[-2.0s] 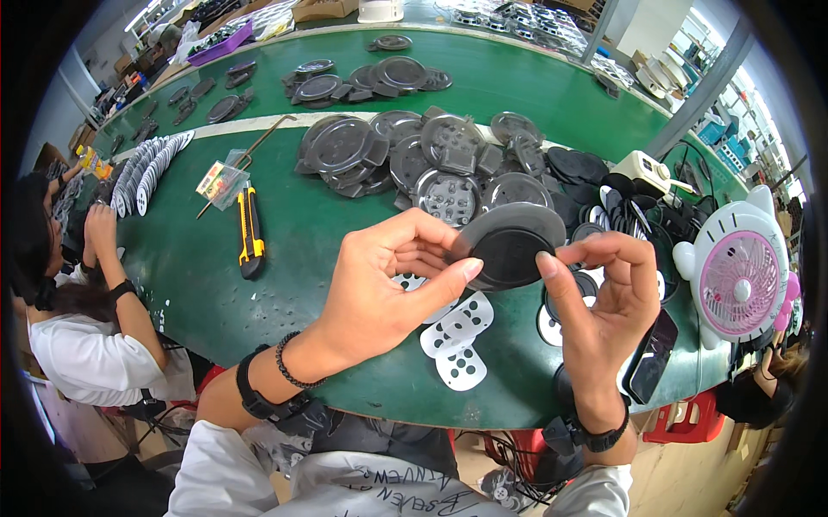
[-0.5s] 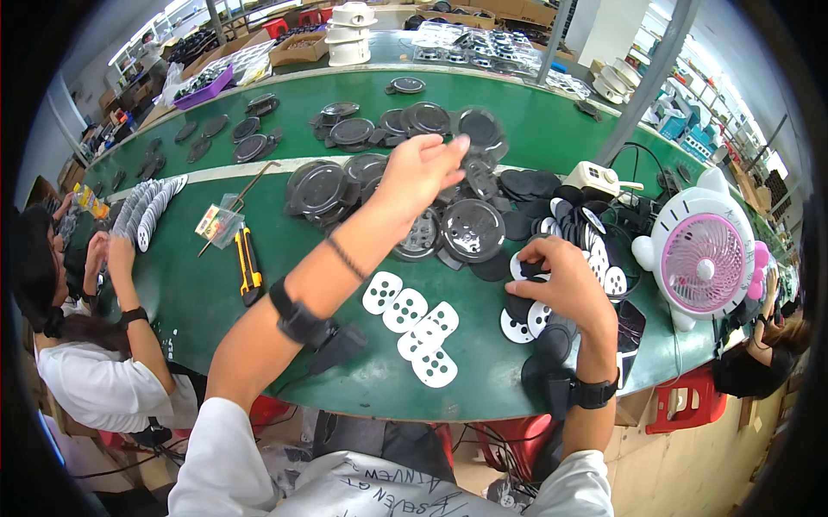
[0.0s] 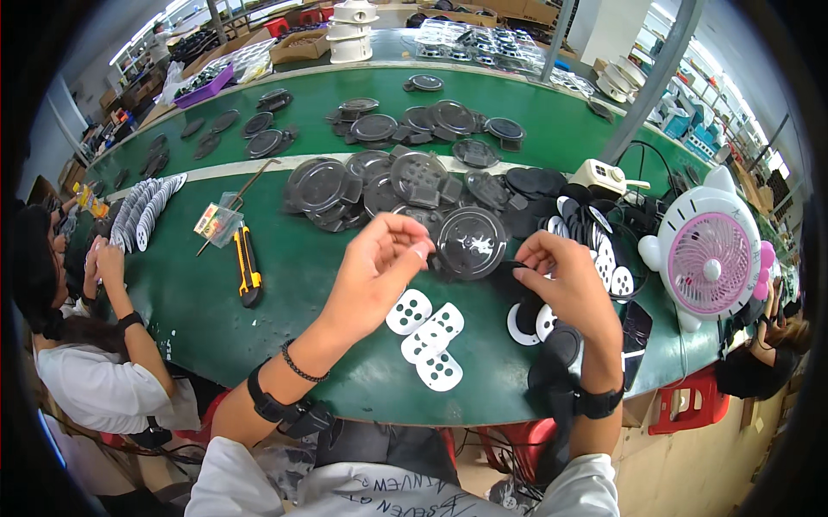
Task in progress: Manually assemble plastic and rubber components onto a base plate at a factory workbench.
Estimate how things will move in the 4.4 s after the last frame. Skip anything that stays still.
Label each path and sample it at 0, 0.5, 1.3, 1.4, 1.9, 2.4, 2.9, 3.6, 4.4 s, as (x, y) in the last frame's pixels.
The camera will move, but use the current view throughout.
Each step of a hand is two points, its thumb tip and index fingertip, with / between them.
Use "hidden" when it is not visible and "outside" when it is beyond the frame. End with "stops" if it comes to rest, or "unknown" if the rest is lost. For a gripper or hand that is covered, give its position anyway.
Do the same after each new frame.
black rubber adhesive pad: (520, 275) (474, 267) (496, 265) (496, 264) (508, 259) (514, 256) (512, 257) (482, 249) (434, 307)
smoky round plastic plate: (450, 118) (450, 118) (491, 127) (483, 120) (413, 94) (312, 257) stops
smoky round plastic plate: (373, 128) (373, 128) (373, 128) (373, 128) (373, 128) (373, 128) (454, 121) (272, 205) (272, 205)
left hand: (424, 244)/(425, 229) (453, 284)/(456, 267) (500, 132)/(461, 119) (494, 126)/(459, 113) (410, 103)/(404, 93) (356, 199)/(349, 134) (475, 129)/(447, 124) (355, 201)/(341, 147) (427, 297)/(423, 244)
right hand: (520, 278)/(527, 260) (485, 302)/(480, 292) (486, 286)/(498, 238) (487, 284)/(498, 239) (497, 273)/(506, 232) (504, 266)/(510, 236) (505, 268)/(511, 236) (507, 257)/(500, 223) (463, 315)/(451, 295)

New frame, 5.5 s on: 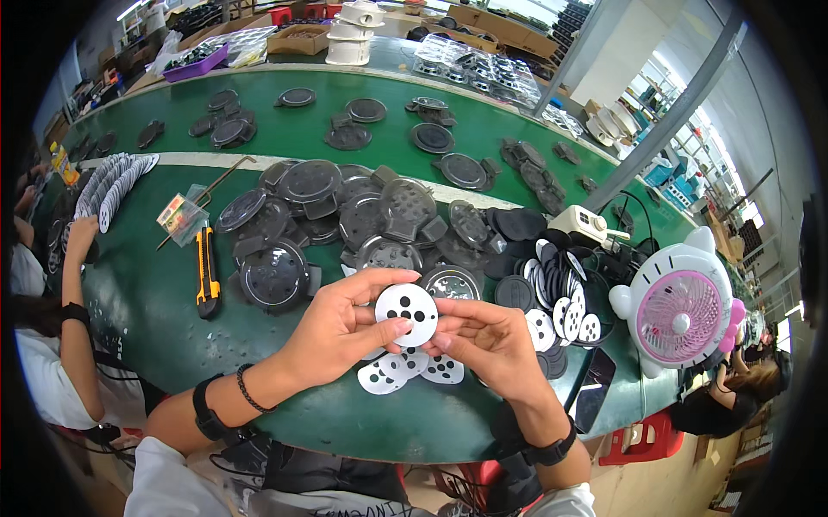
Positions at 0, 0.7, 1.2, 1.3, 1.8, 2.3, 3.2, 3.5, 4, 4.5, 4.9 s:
black rubber adhesive pad: (406, 314) (410, 317) (408, 319) (407, 320) (411, 330) (409, 324) (414, 318) (425, 341) (434, 315) (478, 277) (475, 291)
white perforated backing paper: (406, 314) (412, 317) (411, 319) (410, 320) (413, 330) (412, 323) (417, 317) (426, 341) (402, 299) (371, 337) (371, 337)
left hand: (406, 324)/(415, 277) (411, 331)/(416, 276) (414, 332)/(416, 280) (416, 337)/(416, 282) (417, 350)/(419, 294) unknown
right hand: (442, 342)/(432, 301) (447, 341)/(435, 303) (445, 344)/(435, 305) (444, 344)/(434, 305) (438, 343)/(428, 314) (447, 341)/(433, 314) (439, 332)/(437, 317) (431, 348)/(431, 341) (452, 330)/(457, 323) (492, 294)/(493, 271) (480, 310)/(496, 287)

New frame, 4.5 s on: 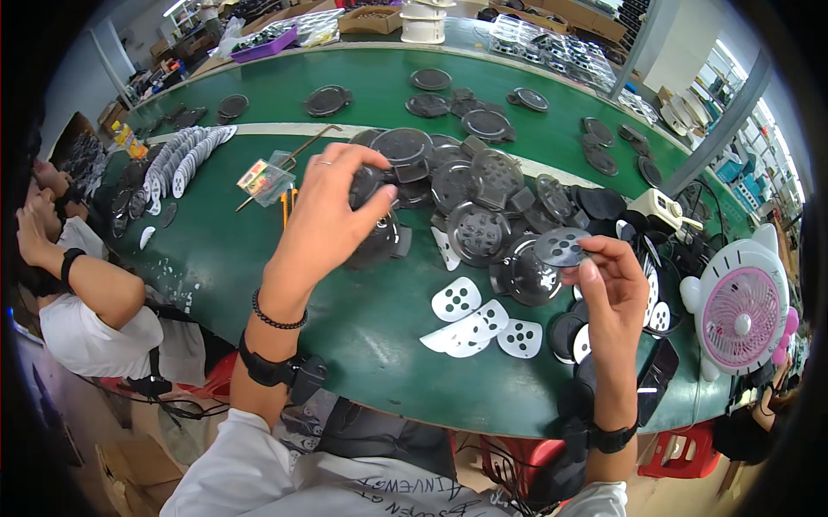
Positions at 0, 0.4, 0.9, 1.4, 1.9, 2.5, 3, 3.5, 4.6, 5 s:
black rubber adhesive pad: (564, 247) (561, 261) (556, 269) (527, 307) (515, 331) (529, 310) (536, 305) (523, 288) (525, 289) (518, 121)
smoky round plastic plate: (365, 189) (349, 189) (354, 131) (491, 236) (496, 236) (534, 261) (539, 277) (525, 272) (524, 282) (517, 128)
left hand: (390, 188)/(376, 164) (355, 224)/(337, 195) (309, 145)/(321, 126) (444, 240)/(461, 206) (450, 237)/(447, 180) (469, 282)/(473, 267) (472, 286)/(474, 276) (477, 296)/(477, 265) (487, 300)/(488, 269) (478, 131)/(466, 123)
right hand: (578, 264)/(578, 242) (564, 281)/(580, 258) (563, 280)/(572, 250) (535, 319)/(559, 293) (536, 335)/(545, 329) (537, 332)/(549, 328) (536, 329)/(547, 321) (545, 307)/(558, 274) (557, 287)/(597, 260) (577, 256)/(580, 247)

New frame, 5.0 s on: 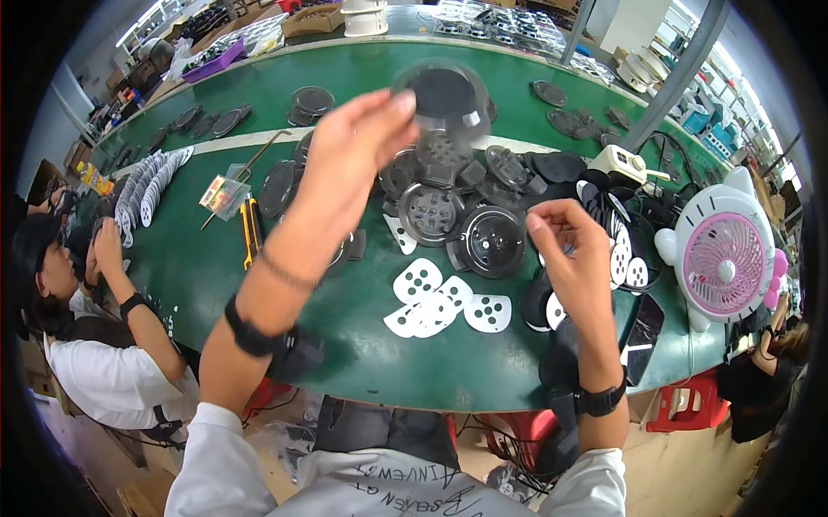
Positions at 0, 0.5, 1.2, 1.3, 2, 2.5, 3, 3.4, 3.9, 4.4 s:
black rubber adhesive pad: (441, 96) (500, 110) (500, 110) (500, 110) (500, 110) (500, 110) (500, 110) (500, 110) (500, 110) hidden
smoky round plastic plate: (441, 102) (500, 112) (500, 112) (500, 112) (500, 112) (500, 112) (500, 112) (500, 112) (500, 112) hidden
black rubber adhesive pad: hidden (563, 308) (556, 254) (532, 260) (461, 249) (461, 262) stops
white perforated backing paper: hidden (561, 308) (556, 254) (532, 260) (461, 249) (461, 262) stops
left hand: (410, 113)/(402, 107) (426, 211)/(419, 174) (464, 270)/(467, 229) (479, 301)/(489, 245) (460, 264)/(447, 226) (467, 272)/(469, 229) (468, 275)/(470, 231) stops
right hand: (534, 222)/(537, 212) (563, 305)/(562, 274) (561, 251)/(576, 247) (540, 248)/(549, 242) (490, 286)/(487, 247) (499, 280)/(488, 252) (499, 286)/(488, 254) (499, 286)/(488, 255) stops

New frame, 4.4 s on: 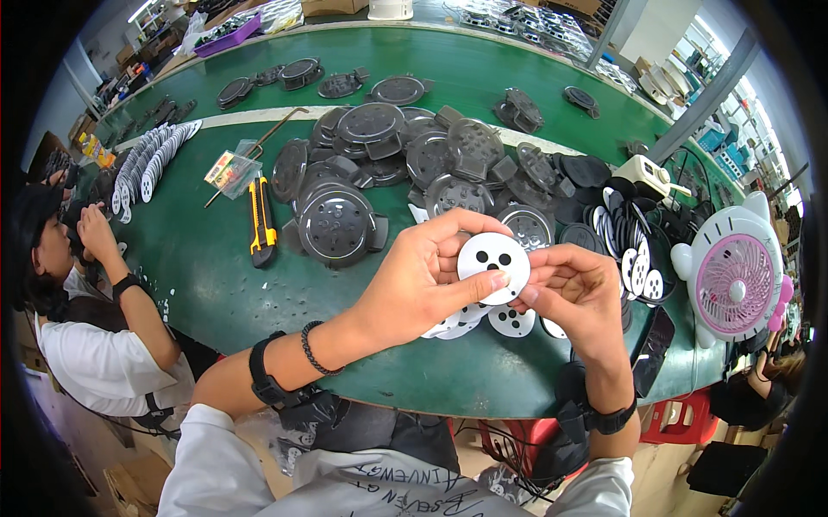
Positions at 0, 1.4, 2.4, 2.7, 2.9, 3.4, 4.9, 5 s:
black rubber adhesive pad: (493, 268) (554, 230) (553, 280) (535, 275) (542, 276) (543, 276) (538, 259) (537, 259)
smoky round plastic plate: (458, 198) (462, 208) (537, 224) (534, 228) (537, 235) (539, 248) stops
white perforated backing paper: (493, 268) hidden hidden hidden hidden hidden (409, 222) (409, 222)
left hand: (504, 282)/(504, 233) (437, 222)/(451, 180) (477, 256)/(472, 229) (480, 261)/(472, 234) (481, 263)/(472, 237) (480, 267)/(485, 245) (491, 277)/(487, 253) (491, 277)/(487, 252)
right hand: (525, 290)/(521, 259) (563, 253)/(570, 228) (564, 284)/(578, 282) (559, 291)/(574, 281) (561, 296)/(575, 294) (559, 300)/(569, 294) (569, 256)/(611, 227) (569, 254)/(613, 222)

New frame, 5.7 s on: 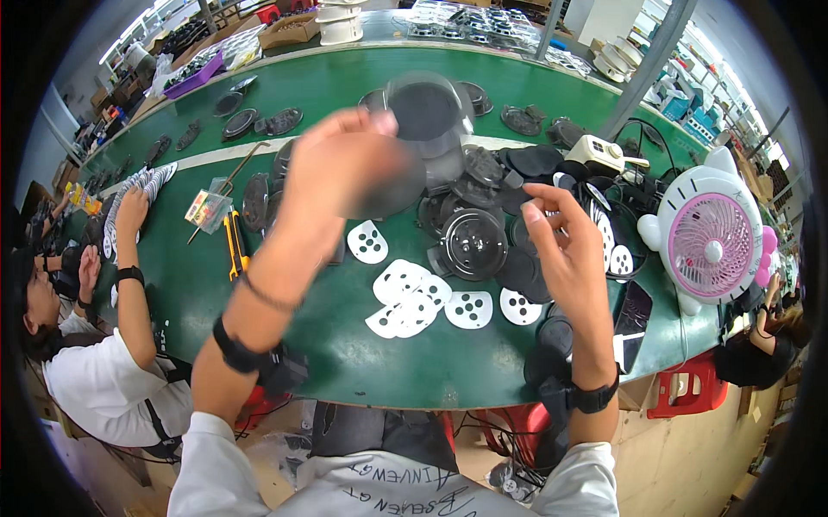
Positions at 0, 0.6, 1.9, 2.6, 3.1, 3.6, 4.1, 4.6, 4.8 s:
black rubber adhesive pad: (423, 110) (484, 101) (484, 101) (484, 101) (484, 101) (484, 101) (484, 101) hidden hidden
smoky round plastic plate: (424, 114) (484, 102) (484, 102) (484, 102) (484, 102) (484, 102) (484, 102) hidden hidden
black rubber adhesive pad: (520, 270) (535, 262) (434, 262) (432, 256) (432, 258) (431, 261) (447, 276) (455, 272) (458, 273)
left hand: (389, 123)/(387, 121) (417, 225)/(412, 197) (446, 270)/(446, 224) unknown
right hand: (529, 212)/(530, 193) (533, 276)/(537, 249) (475, 269)/(470, 242) (478, 276)/(467, 232) (477, 277)/(468, 237) (474, 278)/(471, 241) (468, 282)/(483, 246) (462, 286)/(489, 259) (462, 289)/(489, 263)

